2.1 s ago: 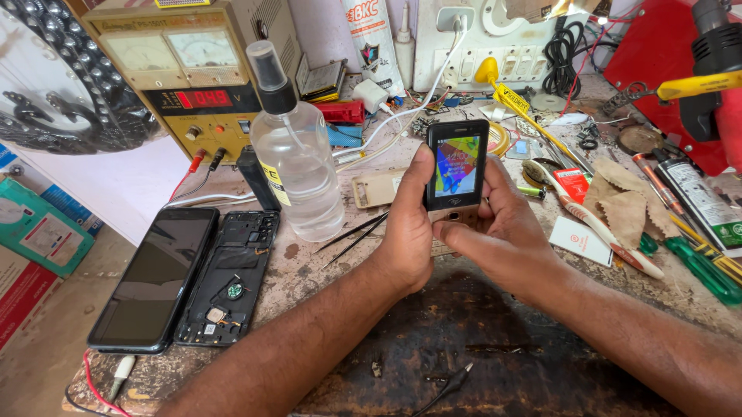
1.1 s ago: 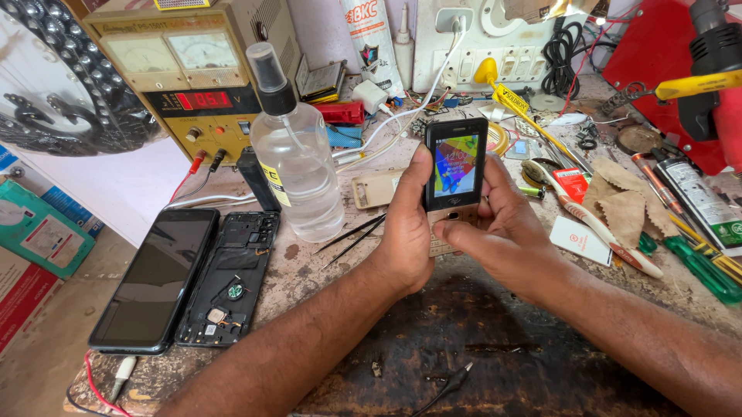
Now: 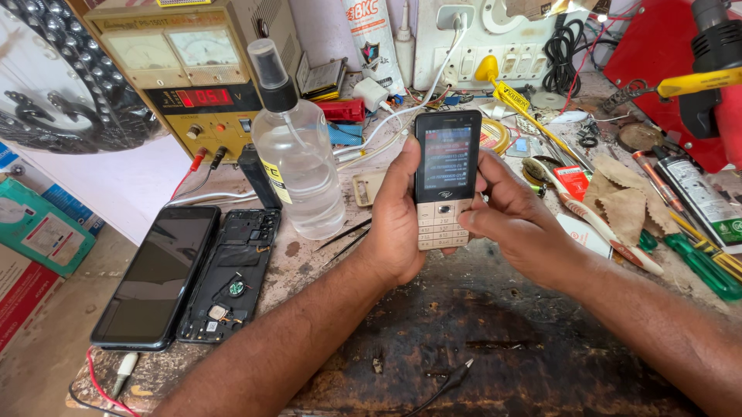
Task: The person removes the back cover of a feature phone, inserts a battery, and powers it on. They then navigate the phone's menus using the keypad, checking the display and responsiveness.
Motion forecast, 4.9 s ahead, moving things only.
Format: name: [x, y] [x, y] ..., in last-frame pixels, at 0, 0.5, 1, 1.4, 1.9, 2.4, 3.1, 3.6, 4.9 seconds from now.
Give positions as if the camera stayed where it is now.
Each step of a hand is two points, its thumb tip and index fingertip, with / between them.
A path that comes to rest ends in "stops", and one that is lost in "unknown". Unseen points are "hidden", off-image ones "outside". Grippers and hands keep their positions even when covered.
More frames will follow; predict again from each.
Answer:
left hand: [404, 143]/[474, 176] [400, 143]/[473, 176] [411, 145]/[473, 163] [410, 145]/[472, 166] [403, 138]/[473, 173] [406, 143]/[469, 162] [418, 153]/[477, 166] [408, 149]/[471, 170] [414, 147]/[475, 166]
right hand: [464, 216]/[452, 149] [465, 210]/[446, 153] [454, 215]/[449, 159] [452, 215]/[444, 162] [463, 214]/[450, 154] [450, 220]/[446, 157] [443, 221]/[441, 170] [449, 228]/[443, 168] [449, 223]/[444, 164]

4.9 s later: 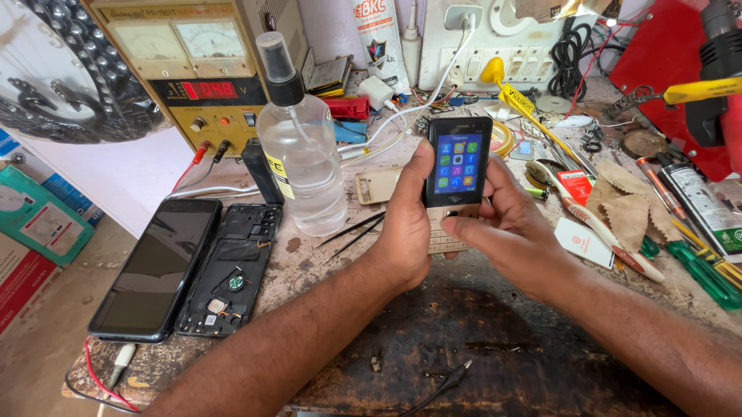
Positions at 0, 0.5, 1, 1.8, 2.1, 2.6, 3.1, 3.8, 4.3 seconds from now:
left hand: [418, 147]/[478, 168] [418, 147]/[483, 178] [416, 145]/[483, 183] [417, 145]/[482, 181] [418, 145]/[481, 186] [419, 146]/[481, 182] [419, 146]/[479, 179] [420, 145]/[480, 181] [420, 146]/[481, 187]
right hand: [450, 223]/[447, 165] [451, 220]/[447, 166] [455, 221]/[448, 163] [457, 222]/[448, 162] [458, 222]/[450, 161] [457, 222]/[449, 162] [455, 222]/[449, 164] [460, 216]/[451, 166] [461, 212]/[448, 164]

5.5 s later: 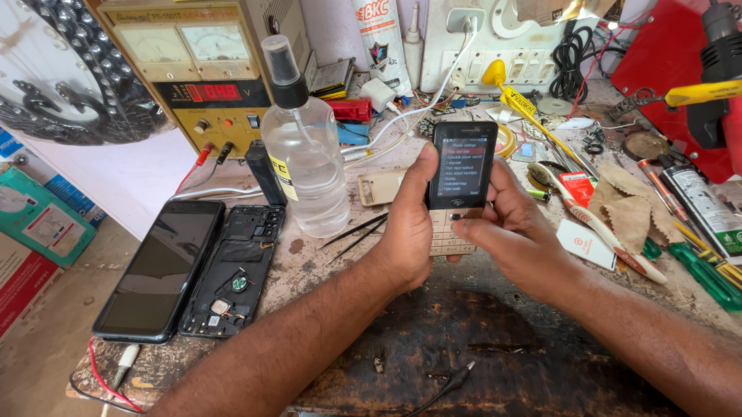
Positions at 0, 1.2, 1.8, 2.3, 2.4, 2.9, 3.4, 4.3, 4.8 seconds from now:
right hand: [461, 226]/[455, 168] [466, 216]/[454, 169] [474, 213]/[458, 160] [467, 216]/[453, 167] [470, 215]/[456, 162] [474, 215]/[460, 163] [467, 216]/[456, 165] [459, 226]/[456, 165] [460, 225]/[455, 165]

